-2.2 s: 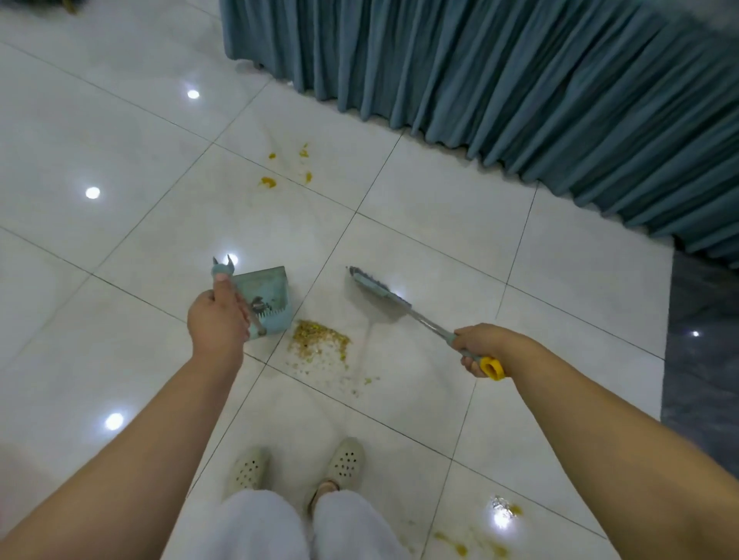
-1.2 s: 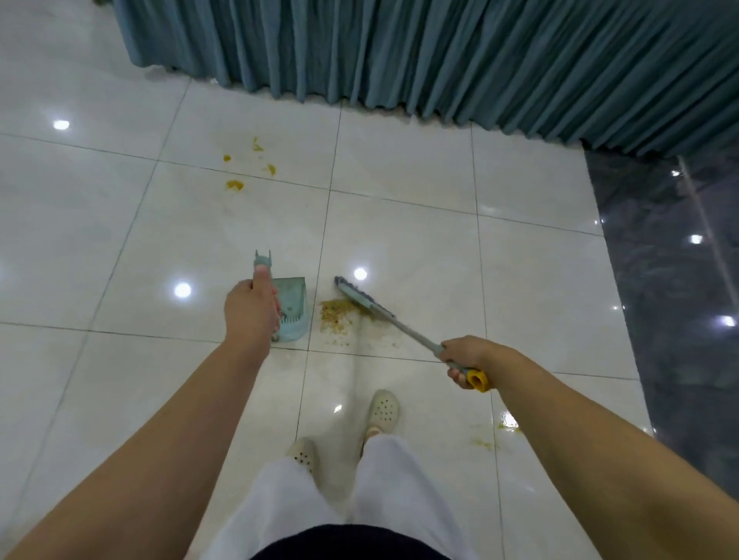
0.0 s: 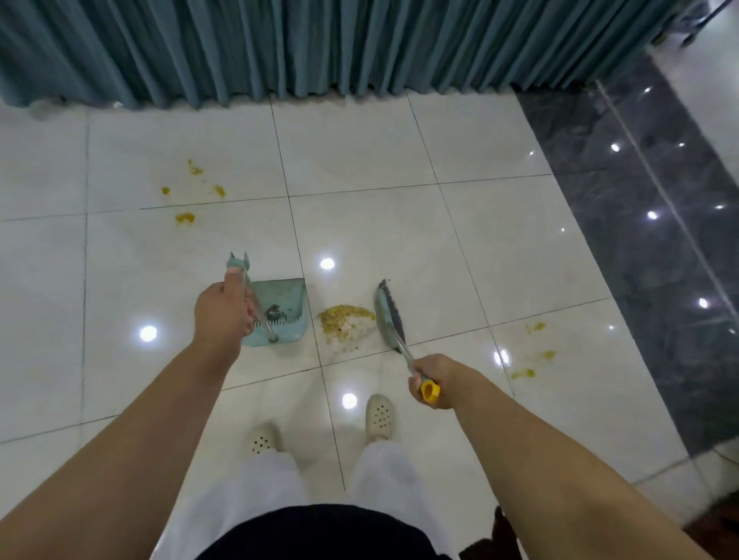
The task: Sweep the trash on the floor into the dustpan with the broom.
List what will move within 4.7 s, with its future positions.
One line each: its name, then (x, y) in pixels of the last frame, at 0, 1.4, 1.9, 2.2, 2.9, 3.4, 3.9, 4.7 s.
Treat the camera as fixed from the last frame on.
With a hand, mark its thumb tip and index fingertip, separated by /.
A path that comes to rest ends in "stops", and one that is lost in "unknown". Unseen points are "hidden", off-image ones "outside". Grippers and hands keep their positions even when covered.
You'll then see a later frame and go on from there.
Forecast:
teal broom with yellow handle tip: (401, 344) (362, 360) (387, 388) (391, 374) (240, 412) (227, 426) (241, 400) (297, 460)
teal long-handled dustpan: (275, 311) (268, 367) (278, 399) (260, 402) (155, 373) (128, 387) (120, 399) (147, 438)
pile of yellow crumbs: (344, 319) (332, 354) (339, 388) (329, 383) (216, 383) (123, 383) (122, 398) (155, 438)
left hand: (232, 261)/(253, 296) (235, 335)/(223, 372) (248, 361)/(229, 396) (236, 362)/(213, 396) (159, 329)/(131, 358) (137, 336)/(108, 366) (116, 335)/(84, 372) (104, 367)/(67, 401)
right hand: (411, 372)/(410, 377) (407, 404)/(408, 404) (443, 420)/(441, 416) (438, 415)/(439, 421) (263, 456)/(265, 474) (256, 485)/(266, 490) (258, 464)/(254, 463) (330, 530)/(331, 513)

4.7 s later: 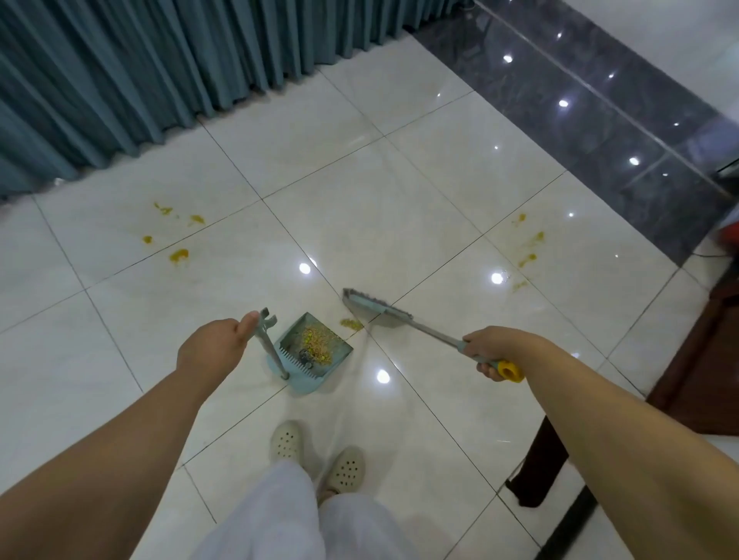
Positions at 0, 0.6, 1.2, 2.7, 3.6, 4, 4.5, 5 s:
teal broom with yellow handle tip: (418, 327) (359, 376) (353, 368) (266, 437) (216, 471) (241, 455) (360, 369) (434, 270)
teal long-handled dustpan: (306, 352) (281, 359) (233, 374) (164, 424) (96, 465) (107, 461) (202, 364) (280, 273)
pile of yellow crumbs: (315, 344) (283, 353) (239, 367) (162, 425) (92, 471) (98, 463) (203, 360) (282, 263)
left hand: (250, 310)/(233, 350) (235, 307)/(217, 342) (192, 324)/(171, 362) (129, 368)/(115, 403) (57, 406)/(33, 453) (63, 394)/(47, 442) (151, 321)/(145, 365) (212, 252)/(211, 295)
right hand: (471, 350)/(462, 349) (411, 404)/(405, 406) (396, 401)/(398, 405) (317, 462)/(327, 459) (268, 497)/(285, 492) (291, 492)/(307, 491) (391, 410)/(393, 424) (443, 290)/(445, 297)

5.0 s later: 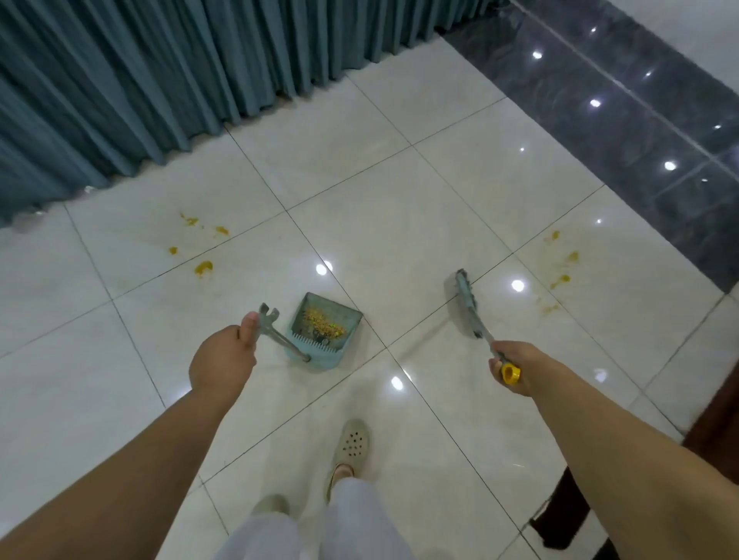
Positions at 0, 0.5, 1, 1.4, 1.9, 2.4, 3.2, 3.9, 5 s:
teal broom with yellow handle tip: (480, 326) (394, 323) (290, 419) (249, 505) (272, 524) (330, 506) outside outside outside
teal long-handled dustpan: (319, 331) (268, 331) (128, 432) (46, 513) (59, 552) outside outside outside outside
pile of yellow crumbs: (322, 323) (270, 322) (132, 423) (50, 504) (64, 543) outside outside outside outside
left hand: (250, 312)/(247, 355) (191, 320)/(199, 363) (33, 417)/(57, 460) outside outside outside outside outside outside
right hand: (490, 349)/(493, 358) (406, 351)/(408, 357) (318, 476)/(327, 465) outside outside (346, 543)/(348, 557) outside outside outside

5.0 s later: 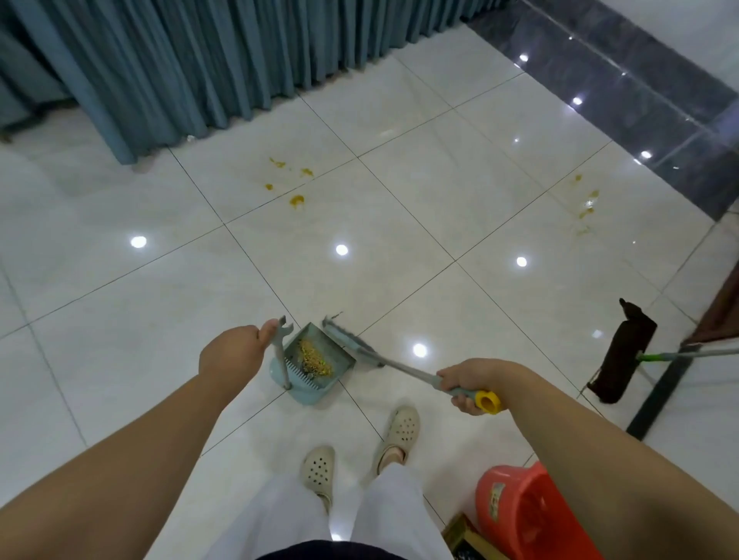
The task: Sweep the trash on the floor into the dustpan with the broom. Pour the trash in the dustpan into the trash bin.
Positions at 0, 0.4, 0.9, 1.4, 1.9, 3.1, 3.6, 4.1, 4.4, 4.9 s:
teal broom with yellow handle tip: (395, 365) (389, 377) (427, 341) (367, 378) (353, 391) (568, 365) (674, 382) outside outside outside
teal long-handled dustpan: (308, 364) (297, 380) (283, 397) (276, 394) (271, 402) (489, 344) (596, 332) (670, 307) (718, 326) (731, 340)
pile of yellow crumbs: (314, 359) (299, 375) (287, 392) (280, 388) (275, 399) (495, 343) (598, 335) (676, 307) (726, 335) (737, 352)
left hand: (273, 319)/(251, 357) (255, 334)/(234, 374) (210, 360)/(187, 401) (221, 359)/(202, 398) (219, 364)/(198, 406) (493, 297)/(471, 321) (620, 295)/(575, 306) (687, 288)/(631, 279) (691, 303)/(643, 283) (715, 306)/(659, 283)
right hand: (442, 389)/(438, 387) (453, 401)/(445, 391) (444, 360)/(450, 370) (398, 409)/(399, 411) (406, 414)/(402, 409) (606, 406)/(596, 408) (696, 427)/(685, 431) outside/(727, 453) outside outside

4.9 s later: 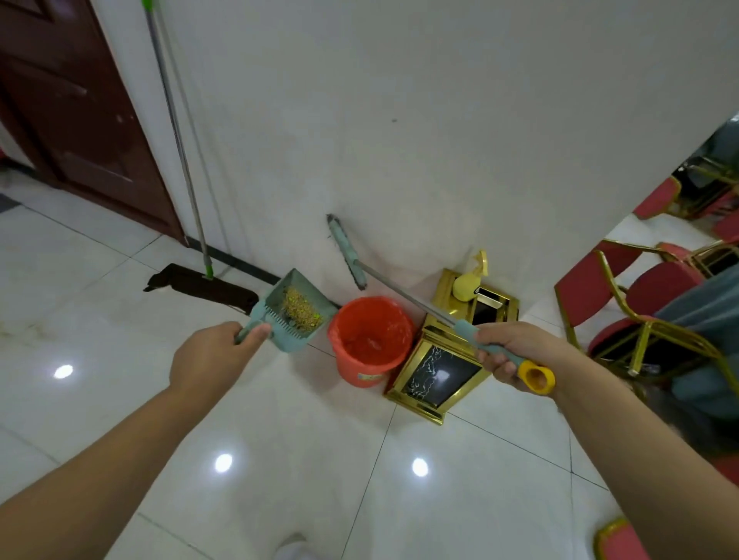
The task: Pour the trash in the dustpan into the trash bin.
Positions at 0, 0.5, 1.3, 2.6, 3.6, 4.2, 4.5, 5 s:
teal broom with yellow handle tip: (410, 298) (437, 313) (471, 353) (444, 351) (315, 380) (324, 416) (328, 437) (344, 478)
teal long-handled dustpan: (291, 312) (360, 330) (411, 370) (371, 438) (242, 447) (260, 445) (272, 444) (291, 430)
pile of yellow crumbs: (301, 309) (372, 331) hidden (368, 349) stops
left hand: (264, 322)/(238, 355) (351, 385)/(315, 380) (385, 498)/(366, 470) (361, 409)/(321, 444) (195, 391)/(192, 437) (299, 431)/(306, 461) (312, 431)/(325, 457) (336, 456)/(340, 468)
right hand: (469, 340)/(466, 341) (508, 371)/(503, 372) (583, 454)/(570, 442) (562, 471)/(549, 459) (346, 411)/(341, 417) (326, 394)/(326, 408) (328, 407)/(334, 418) (323, 436)/(326, 446)

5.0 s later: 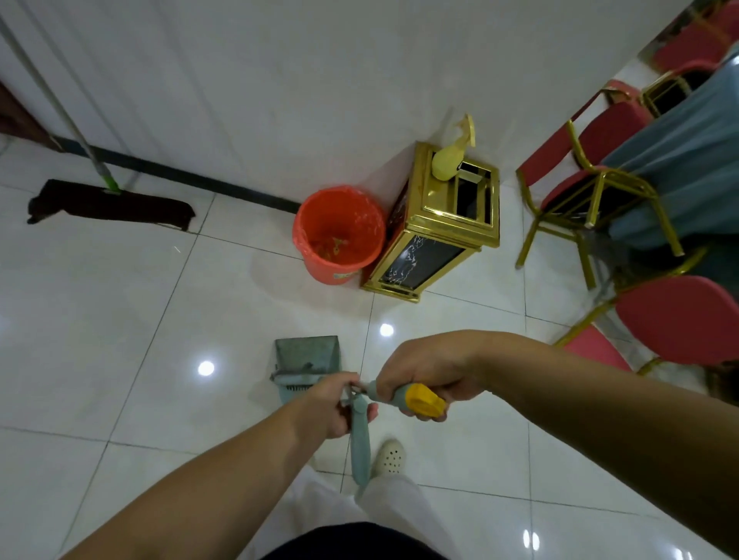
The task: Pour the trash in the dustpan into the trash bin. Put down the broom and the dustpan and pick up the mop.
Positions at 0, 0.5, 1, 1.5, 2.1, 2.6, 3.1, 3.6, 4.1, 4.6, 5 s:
teal broom with yellow handle tip: (367, 390) (390, 326) (409, 285) (405, 288) (405, 288) hidden hidden hidden hidden hidden hidden
teal long-handled dustpan: (307, 367) (353, 311) (388, 286) (348, 317) (348, 317) (348, 317) hidden hidden hidden hidden hidden
flat mop with green grip and brown pad: (113, 188) (113, 188) (113, 188) (113, 188) (113, 188) (113, 188) (113, 188) (113, 188) outside outside outside
left hand: (364, 382)/(369, 390) (402, 310)/(415, 320) (425, 280)/(430, 293) (401, 271)/(412, 279) (90, 188)/(109, 192) outside outside outside outside outside outside
right hand: (377, 395)/(386, 406) (428, 282)/(412, 304) (470, 218)/(455, 235) (436, 177)/(424, 192) (139, 101)/(126, 119) (12, 75)/outside outside outside outside outside outside

